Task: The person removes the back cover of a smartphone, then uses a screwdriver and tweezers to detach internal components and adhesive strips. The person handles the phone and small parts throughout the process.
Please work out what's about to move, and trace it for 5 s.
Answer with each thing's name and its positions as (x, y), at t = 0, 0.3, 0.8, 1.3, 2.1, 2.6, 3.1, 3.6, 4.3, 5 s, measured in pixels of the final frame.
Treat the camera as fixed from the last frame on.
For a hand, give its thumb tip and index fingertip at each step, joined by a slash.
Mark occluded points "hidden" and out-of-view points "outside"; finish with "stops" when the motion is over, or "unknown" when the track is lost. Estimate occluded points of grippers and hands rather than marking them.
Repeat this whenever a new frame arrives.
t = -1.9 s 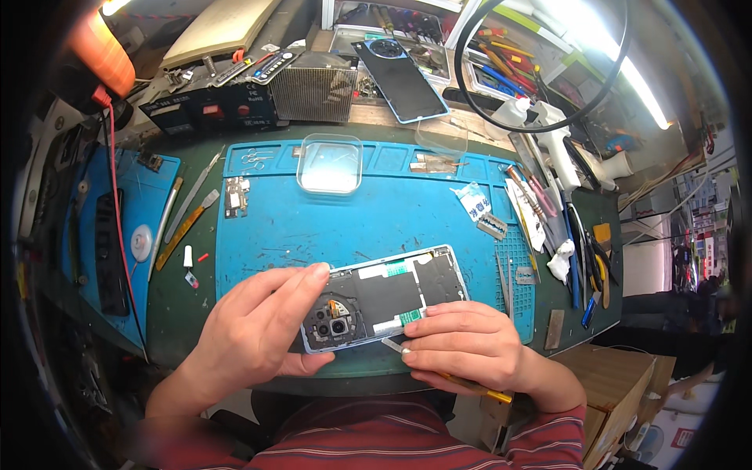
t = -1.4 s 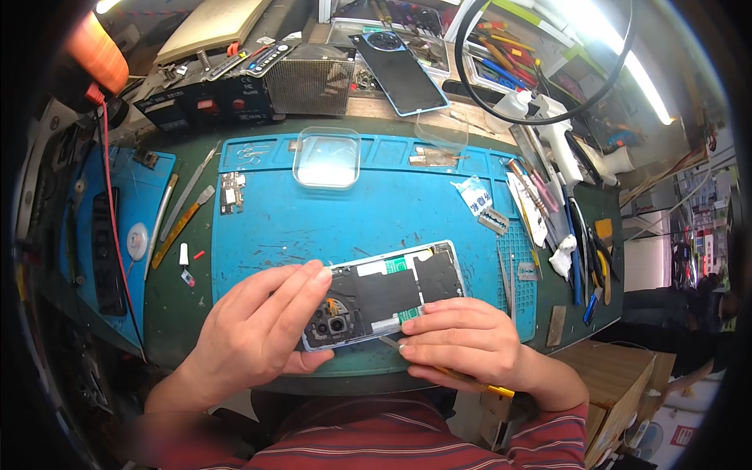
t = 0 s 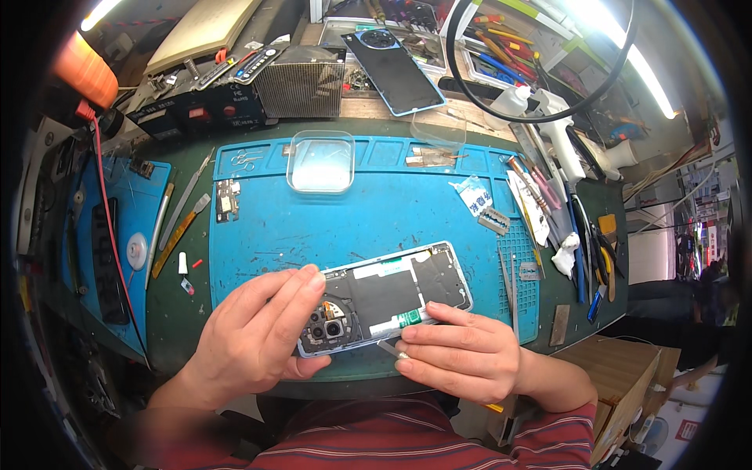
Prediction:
gold-handled craft knife: (447, 378) (471, 371) (463, 368) (464, 361) (465, 348) (464, 339) (457, 317) (466, 361) (433, 376) (459, 376)
left hand: (323, 354)/(321, 278) (319, 353)/(317, 276) (318, 355)/(312, 262) (318, 354)/(312, 262) unknown

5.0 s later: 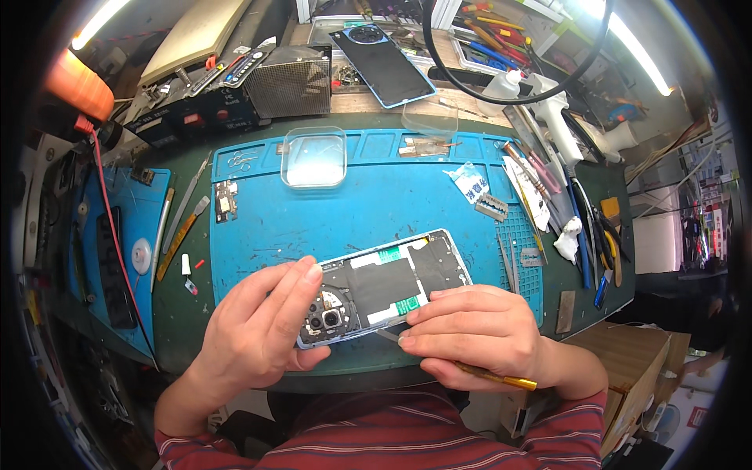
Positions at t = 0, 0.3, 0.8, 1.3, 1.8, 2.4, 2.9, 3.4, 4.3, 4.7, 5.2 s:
gold-handled craft knife: (461, 365) (459, 369) (445, 368) (444, 368) (440, 368) (436, 367) (436, 364) (417, 322) (422, 189) (520, 169) (562, 217)
left hand: (331, 347)/(318, 268) (335, 347)/(319, 271) (334, 346)/(318, 268) (333, 347)/(317, 267) (330, 347)/(316, 267) (326, 346)/(310, 263) (326, 345)/(311, 262) (324, 340)/(316, 265) (319, 338)/(307, 248) (313, 339)/(292, 235) (258, 286)/(256, 250)
right hand: (424, 360)/(414, 344) (420, 363)/(411, 344) (415, 361)/(407, 344) (415, 362)/(406, 344) (414, 362)/(404, 345) (422, 356)/(405, 343) (422, 355)/(405, 343) (404, 333)/(385, 320) (413, 183)/(409, 169) (478, 172)/(468, 150) (547, 254)/(549, 224)

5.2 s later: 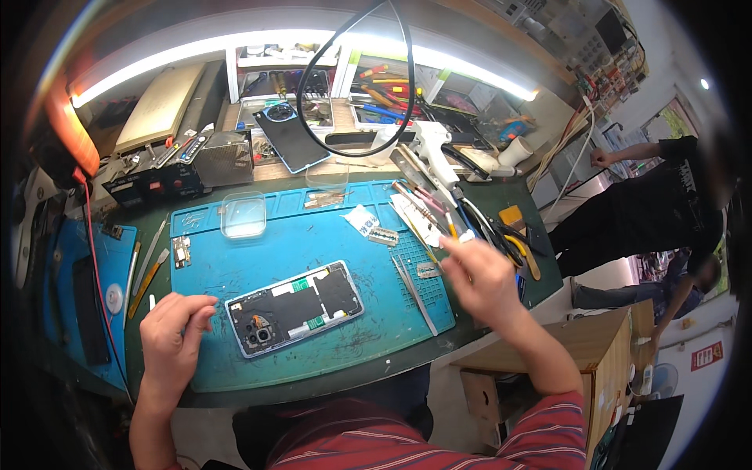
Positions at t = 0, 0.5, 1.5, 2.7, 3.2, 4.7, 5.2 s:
gold-handled craft knife: (452, 231) (460, 249) stops
silver tweezers: hidden hidden (493, 295) (386, 366) (385, 363) (380, 366) (386, 354)
left hand: (211, 318)/(208, 287) (188, 318)/(183, 285) (257, 366)/(233, 281) (261, 360)/(236, 282) (263, 359)/(229, 276) unknown
right hand: (447, 265)/(440, 239) (483, 235)/(491, 233) (527, 294)/(530, 286) (337, 370)/(326, 344) (328, 366)/(325, 343) (322, 369)/(319, 347) (323, 372)/(324, 344)

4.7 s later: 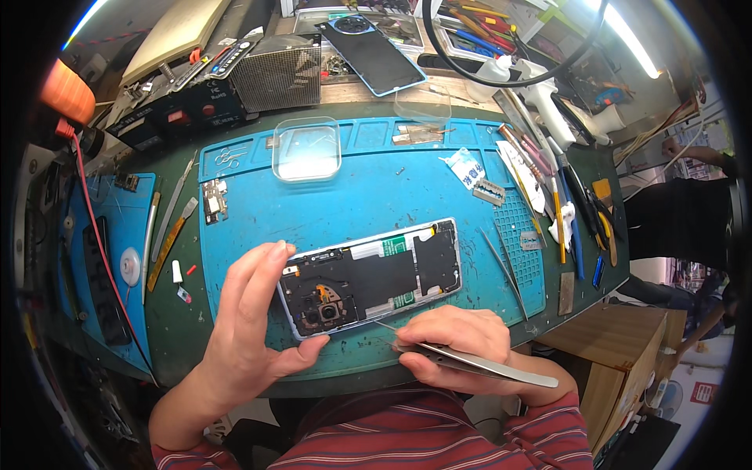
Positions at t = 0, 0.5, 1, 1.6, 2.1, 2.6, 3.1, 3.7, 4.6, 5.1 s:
opened smartphone: hidden (370, 279) (370, 279) (369, 279) (370, 280) (369, 277) (365, 275) (363, 274) (366, 266) (365, 259)
silver tweezers: (472, 362) (480, 346) (479, 363) (472, 366) (456, 402) (443, 406) (510, 316) (523, 209) (523, 235) (523, 235)
right hand: (399, 357)/(401, 334) (399, 361)/(406, 328) (402, 382)/(404, 337) (393, 373)/(398, 332) (392, 383)/(397, 357) (392, 381)/(395, 361) (458, 289)/(467, 259) (478, 213)/(480, 179) (505, 272)/(498, 244) (506, 272)/(497, 245)

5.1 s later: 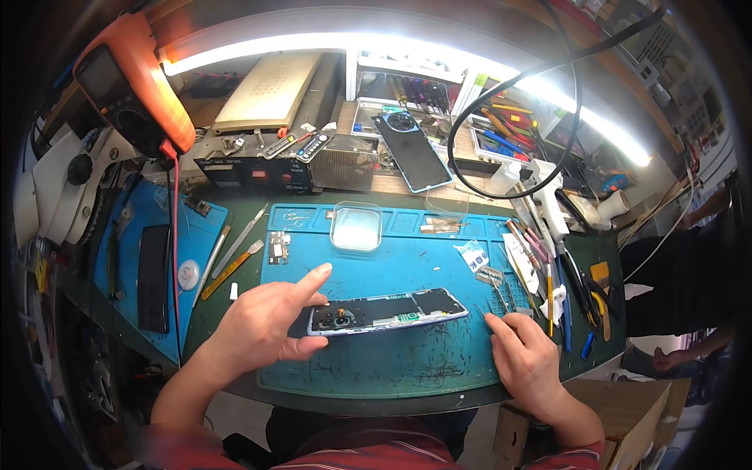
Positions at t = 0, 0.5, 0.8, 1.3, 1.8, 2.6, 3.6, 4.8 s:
opened smartphone: (387, 313) (388, 311) (383, 326) (387, 323) (382, 323) (379, 322) (299, 309) (293, 340)
tweezers with yellow label: hidden hidden hidden hidden hidden hidden (448, 295) (418, 365)
slim pointed steel tweezers: (486, 308) (486, 308) (486, 308) (486, 308) (490, 317) (490, 333) stops
left hand: (331, 346)/(327, 267) (329, 344)/(326, 265) (316, 360)/(326, 292) (333, 375)/(342, 296) (340, 364)/(347, 292) (406, 326)/(387, 283) (280, 316)/(289, 277) (260, 335)/(287, 335)
right hand: (499, 340)/(492, 317) (500, 341)/(494, 318) (543, 323)/(550, 320) (502, 308)/(513, 289) (485, 342)/(492, 332) (542, 252)/(547, 228) (398, 298)/(385, 278) (349, 365)/(351, 347)

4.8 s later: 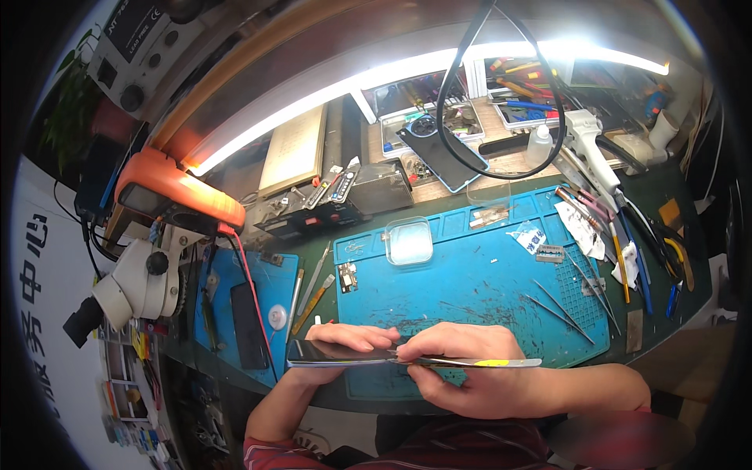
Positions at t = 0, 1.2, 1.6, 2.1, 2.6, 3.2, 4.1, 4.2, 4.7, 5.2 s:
opened smartphone: (370, 355) hidden (371, 358) (370, 358) (371, 359) (375, 369) stops
tweezers with yellow label: (472, 363) hidden (472, 375) (474, 372) (473, 375) (468, 420) stops

